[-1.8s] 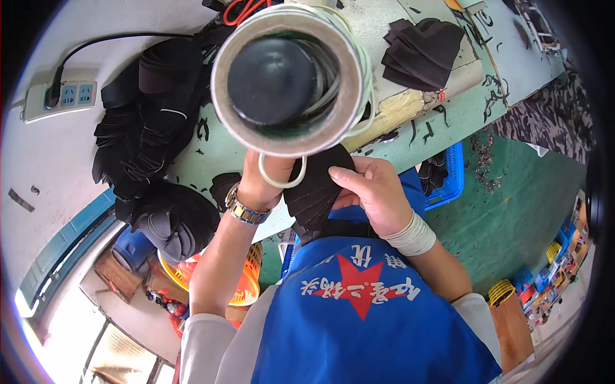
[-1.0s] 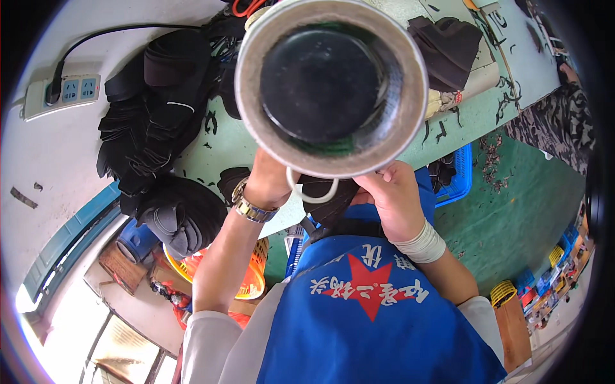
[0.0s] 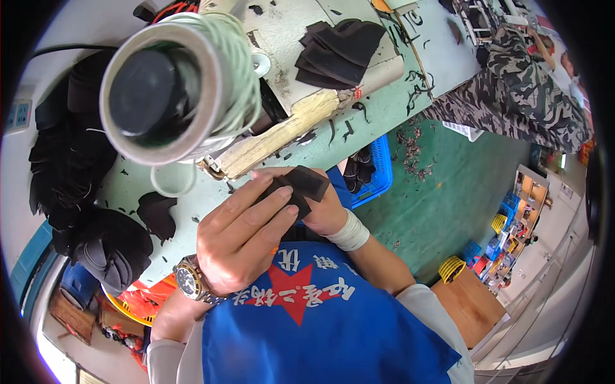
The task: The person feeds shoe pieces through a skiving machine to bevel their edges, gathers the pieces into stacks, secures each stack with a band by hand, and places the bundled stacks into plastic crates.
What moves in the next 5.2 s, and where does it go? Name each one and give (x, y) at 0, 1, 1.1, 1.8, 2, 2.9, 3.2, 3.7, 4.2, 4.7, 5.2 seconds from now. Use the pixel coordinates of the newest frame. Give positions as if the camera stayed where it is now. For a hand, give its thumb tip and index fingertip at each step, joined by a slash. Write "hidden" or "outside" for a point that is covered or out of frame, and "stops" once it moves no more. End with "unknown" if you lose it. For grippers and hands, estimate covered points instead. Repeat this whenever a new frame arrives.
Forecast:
fanned bunch of black shoe pieces: (296, 189) (240, 204) (238, 204) (260, 196) (252, 208) (241, 197) (236, 203) (231, 206) (251, 195) (258, 177) (263, 188)
left hand: (269, 223)/(288, 207) (227, 147)/(230, 140) (226, 148)/(225, 132) (238, 172)/(239, 159) (233, 171)/(231, 148) (227, 153)/(223, 135) (227, 154)/(231, 143) (213, 157)/(220, 146) (204, 151)/(218, 143) (230, 149)/(232, 135) (216, 148)/(228, 142)
right hand: (276, 194)/(255, 174) (269, 175)/(258, 171) (269, 173)/(256, 168) (358, 89)/(352, 62) (266, 207)/(265, 198) (257, 160)/(250, 169) (255, 170)/(249, 179) (258, 172)/(249, 174) (270, 187)/(263, 165) (268, 171)/(263, 163) (276, 175)/(270, 159)

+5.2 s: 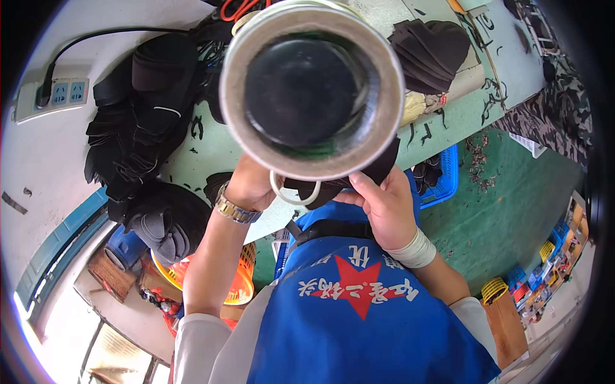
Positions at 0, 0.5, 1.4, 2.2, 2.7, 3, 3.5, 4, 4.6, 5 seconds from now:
stack of black shoe pieces: (430, 54) (430, 54) (425, 58) (418, 48) (410, 34) (415, 25) (424, 24) outside outside outside
fanned bunch of black shoe pieces: (341, 183) (380, 170) hidden hidden hidden hidden hidden hidden hidden hidden
stack of curved black shoe pieces: (217, 187) (217, 187) (217, 187) (217, 187) (217, 187) (217, 187) (217, 187) (217, 187) (245, 173) (254, 194)
left hand: (297, 137)/(308, 132) (310, 136)/(313, 128) (390, 111)/(400, 94) (378, 26)/(380, 8) outside outside (403, 6)/outside (315, 211)/(313, 202) (232, 175)/(229, 179) (217, 209)/(224, 180)
right hand: (356, 173)/(351, 155) (362, 170)/(350, 156) (443, 43)/(448, 17) (424, 67)/(425, 18) (419, 54)/(411, 0) (426, 43)/outside (422, 51)/(411, 15) (419, 16)/outside (308, 226)/(307, 215) (256, 224)/(244, 207)

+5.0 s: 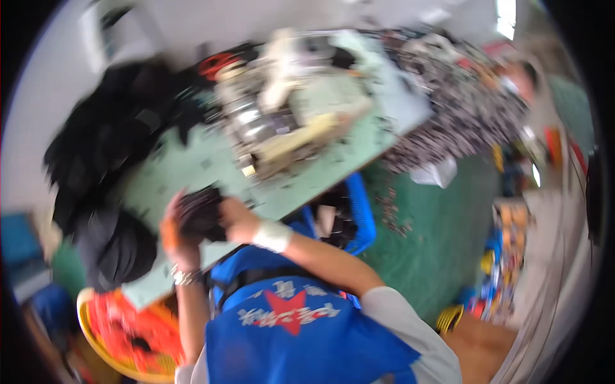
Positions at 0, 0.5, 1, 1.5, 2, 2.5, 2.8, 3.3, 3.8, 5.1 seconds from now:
stack of curved black shoe pieces: (202, 213) (192, 197) (197, 211) (194, 203) (201, 210) (225, 203) (234, 211) (279, 192) (279, 213) (350, 91)
left hand: (170, 217)/(177, 195) (171, 191)/(188, 171) (188, 208)/(192, 181) (178, 195)/(189, 174) (199, 202)/(193, 181) (214, 224)/(207, 217) (205, 223)/(206, 222) (254, 196)/(231, 173) (270, 182)/(276, 191) (339, 110)/(336, 92)
right hand: (206, 237)/(194, 219) (200, 215)/(201, 187) (203, 230)/(198, 189) (203, 217)/(201, 192) (204, 209)/(202, 203) (209, 187)/(211, 195) (247, 176)/(228, 196) (280, 217)/(267, 200) (305, 233)/(290, 210) (343, 102)/(354, 79)

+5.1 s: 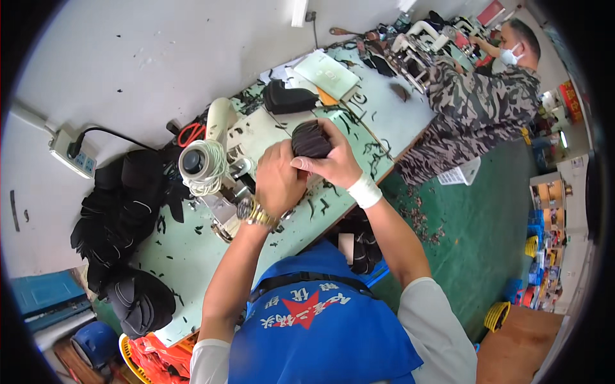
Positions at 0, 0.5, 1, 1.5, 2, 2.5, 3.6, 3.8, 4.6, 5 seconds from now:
stack of curved black shoe pieces: (310, 140) (301, 138) (322, 160) (275, 236) (259, 236) (252, 248) (236, 251) (246, 246) (289, 222) (312, 208)
left hand: (303, 165)/(295, 146) (301, 160)/(279, 120) (324, 192)/(309, 160) (258, 239)/(257, 239) (241, 228)/(246, 226) (228, 218)/(234, 218) (238, 225)/(237, 218) (229, 220)/(236, 219) (237, 223)/(235, 216) (242, 240)/(244, 228)
right hand: (295, 163)/(306, 129) (297, 166)/(296, 116) (314, 156)/(315, 149) (266, 258)/(266, 227) (256, 230)/(259, 225) (255, 217)/(255, 227) (255, 208)/(259, 228) (256, 211)/(258, 228) (262, 207)/(258, 223) (280, 229)/(275, 228)

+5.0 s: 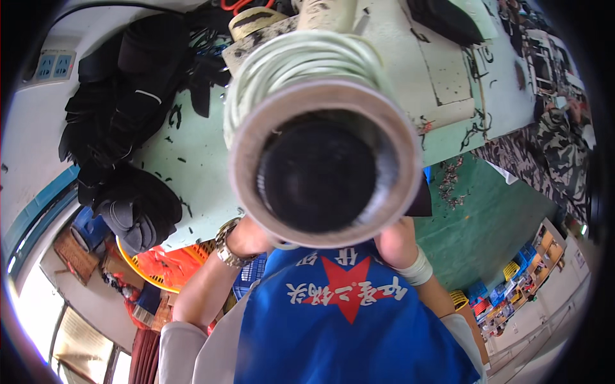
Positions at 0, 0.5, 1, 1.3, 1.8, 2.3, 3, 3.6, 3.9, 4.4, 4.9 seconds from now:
stack of curved black shoe pieces: (420, 197) (364, 187) (347, 219) (361, 213) (334, 177) (323, 203) (312, 207) (304, 207) (308, 207) (297, 227) (314, 226)
small bunch of curved black shoe pieces: hidden (422, 180) (416, 90) stops
left hand: (301, 197)/(307, 171) (346, 209)/(332, 187) (329, 223)/(330, 205) (335, 209)/(336, 196) (293, 165)/(303, 147) (292, 166)/(294, 152) (279, 154)/(282, 143) (297, 150)/(298, 126) (298, 150)/(297, 136) (295, 159)/(297, 141) (303, 175)/(304, 146)
right hand: (363, 200)/(353, 188) (419, 176)/(408, 161) (439, 136)/(428, 110) (399, 222)/(367, 184) (343, 182)/(333, 174) (336, 190)/(325, 178) (328, 173)/(319, 182) (342, 169)/(333, 190) (340, 166)/(330, 185) (358, 166)/(338, 171) (364, 176)/(343, 172)

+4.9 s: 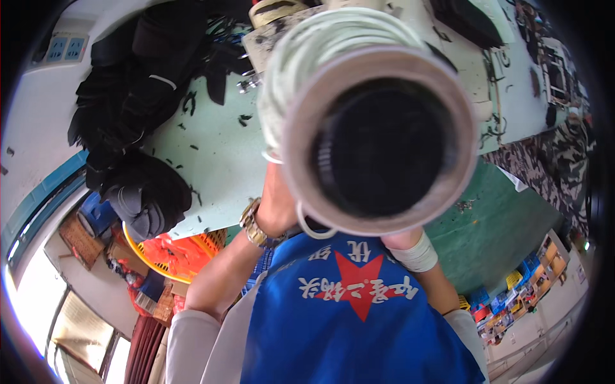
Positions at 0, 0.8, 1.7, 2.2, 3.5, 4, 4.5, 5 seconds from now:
stack of curved black shoe pieces: (328, 219) (356, 220) (360, 173) (343, 187) hidden (329, 202) (332, 198) (313, 194)
left hand: (318, 167)/(321, 138) (363, 207)/(356, 194) (334, 169)/(339, 158) (318, 159)/(319, 143) (303, 152)/(306, 153) (314, 162)/(313, 158) (312, 146)/(303, 156) (311, 151)/(309, 143)
right hand: (381, 171)/(359, 166) (455, 125)/(443, 95) (354, 186)/(352, 177) (344, 185)/(338, 168) (362, 174)/(361, 159) (358, 182)/(348, 176) (360, 170)/(352, 167) (358, 170)/(352, 165)

